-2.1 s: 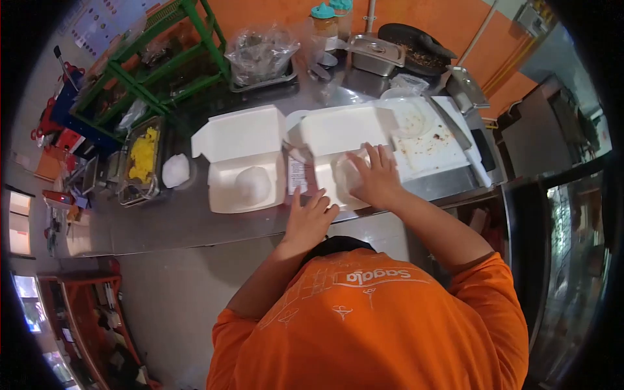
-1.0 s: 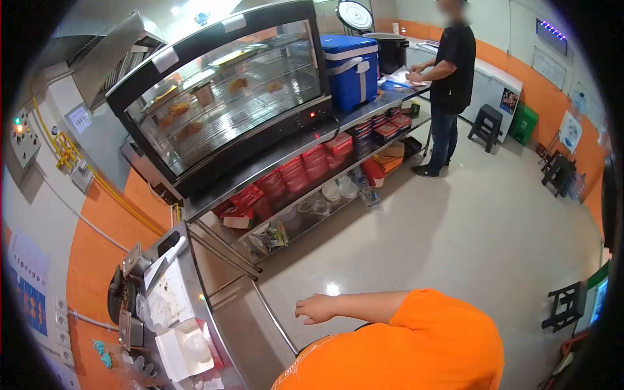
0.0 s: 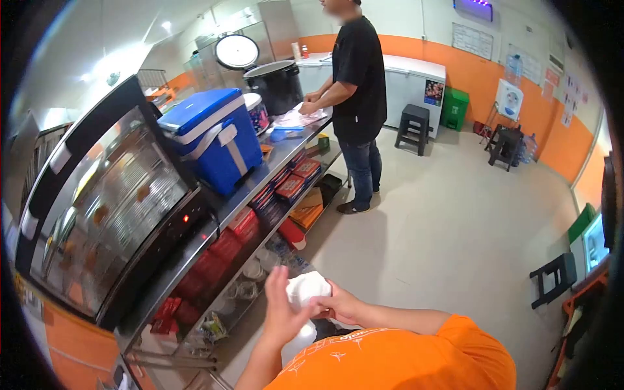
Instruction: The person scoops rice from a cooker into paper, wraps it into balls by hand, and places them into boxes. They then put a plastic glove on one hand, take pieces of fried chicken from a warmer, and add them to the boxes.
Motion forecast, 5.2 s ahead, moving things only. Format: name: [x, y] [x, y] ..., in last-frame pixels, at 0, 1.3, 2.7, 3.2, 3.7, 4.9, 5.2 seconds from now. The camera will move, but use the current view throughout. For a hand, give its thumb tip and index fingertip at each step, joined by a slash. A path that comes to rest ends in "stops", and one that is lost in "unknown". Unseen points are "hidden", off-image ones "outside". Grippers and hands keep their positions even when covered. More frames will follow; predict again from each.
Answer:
paper-wrapped rice ball: [308, 292] [273, 120] [272, 114] [263, 92] [195, 122] hidden hidden
blue cooler lid: [200, 109] [205, 94] [207, 95] [178, 92] [132, 126] [142, 102] [168, 88]
left hand: [311, 303]/[284, 268] [241, 96]/[241, 91] [241, 98]/[242, 96] [191, 75]/[196, 69] [143, 87]/[146, 81] [151, 72]/[148, 68] [173, 69]/[181, 54]
right hand: [311, 298]/[309, 282] [279, 110]/[268, 121] [276, 106]/[269, 114] [266, 82]/[261, 83] [197, 123]/[190, 131] [186, 133]/[184, 134] [227, 93]/[219, 95]

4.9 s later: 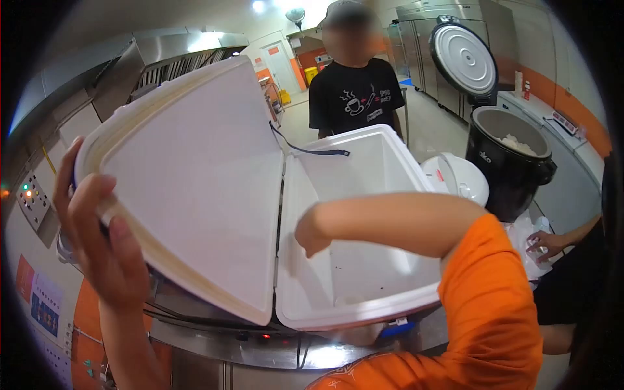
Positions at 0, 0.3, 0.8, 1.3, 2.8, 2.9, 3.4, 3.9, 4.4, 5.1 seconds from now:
blue cooler lid: [190, 185] [249, 174] [381, 209] [364, 245] stops
clear plastic glove: hidden hidden hidden hidden [109, 367] [110, 367] [114, 354] [110, 368] outside outside
left hand: [108, 213]/[106, 171] [210, 220]/[252, 115] [490, 350]/[524, 321] outside outside outside outside outside outside outside
right hand: [315, 258]/[316, 244] [440, 324]/[423, 293] [520, 334]/[514, 317] outside [112, 366]/[115, 367] [107, 361]/[110, 361] [114, 349]/[115, 348] [114, 366]/[116, 367] outside outside

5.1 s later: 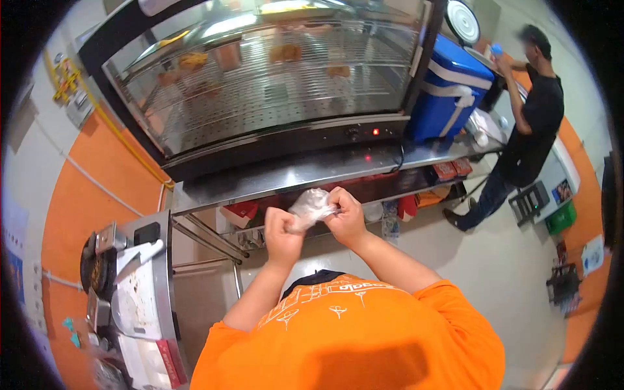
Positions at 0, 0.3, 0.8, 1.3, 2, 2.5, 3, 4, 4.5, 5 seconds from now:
clear plastic glove: [311, 208] [295, 189] [301, 170] [385, 126] hidden hidden hidden hidden hidden hidden
piece of fried chicken: [337, 70] [337, 70] [337, 70] [337, 70] [337, 70] [337, 70] [338, 77] [310, 90] [307, 85] [390, 76]
sliding glass warmer door: [331, 73] [331, 73] [331, 73] [331, 73] [348, 52] [299, 39] [341, 17] stops
left hand: [306, 219]/[292, 220] [280, 181]/[295, 196] [289, 160]/[301, 157] [361, 109]/[382, 109] [414, 57]/[416, 47] [361, 62]/[360, 47] [357, 73]/[347, 63] [317, 81]/[314, 66] [315, 78]/[311, 64] [398, 68]/[399, 59]
right hand: [321, 211]/[330, 207] [318, 220]/[318, 212] [301, 217]/[300, 208] [387, 177]/[385, 160] [436, 177]/[434, 163] [447, 185]/[446, 175] [456, 167]/[461, 153] [445, 160]/[443, 155] [442, 169]/[440, 165] [450, 173]/[449, 169]

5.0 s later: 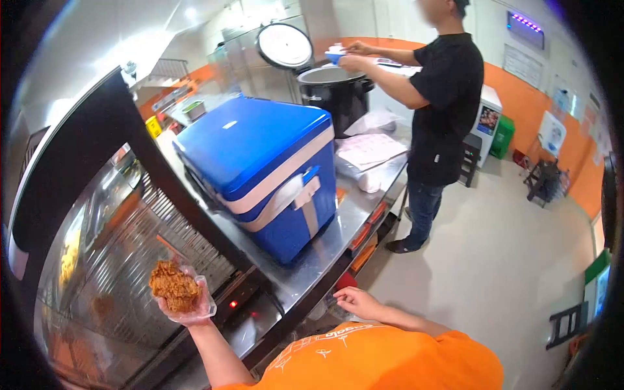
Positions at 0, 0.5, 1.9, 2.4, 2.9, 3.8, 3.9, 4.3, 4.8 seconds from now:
piece of fried chicken: [175, 286] [192, 306] hidden hidden hidden hidden hidden hidden hidden
left hand: [160, 300]/[163, 261] [178, 317]/[184, 280] unknown
right hand: [339, 303]/[337, 295] [354, 320]/[352, 314] outside unknown

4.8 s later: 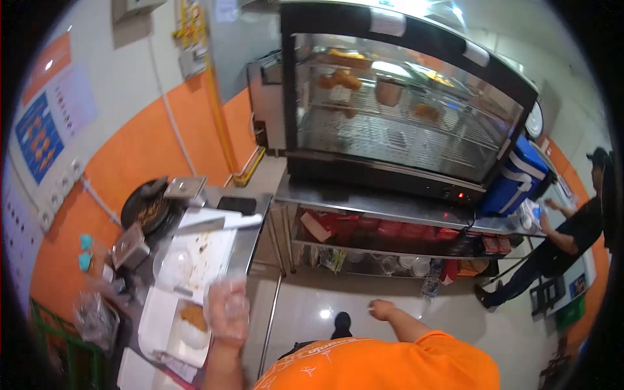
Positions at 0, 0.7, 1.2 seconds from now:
sliding glass warmer door: [346, 97] [397, 82] [434, 96]
left hand: [240, 299]/[240, 286] [339, 91]/[327, 93] [415, 128]/[408, 105]
right hand: [369, 314]/[370, 308] [424, 306]/[425, 308] [403, 259]/[404, 261]

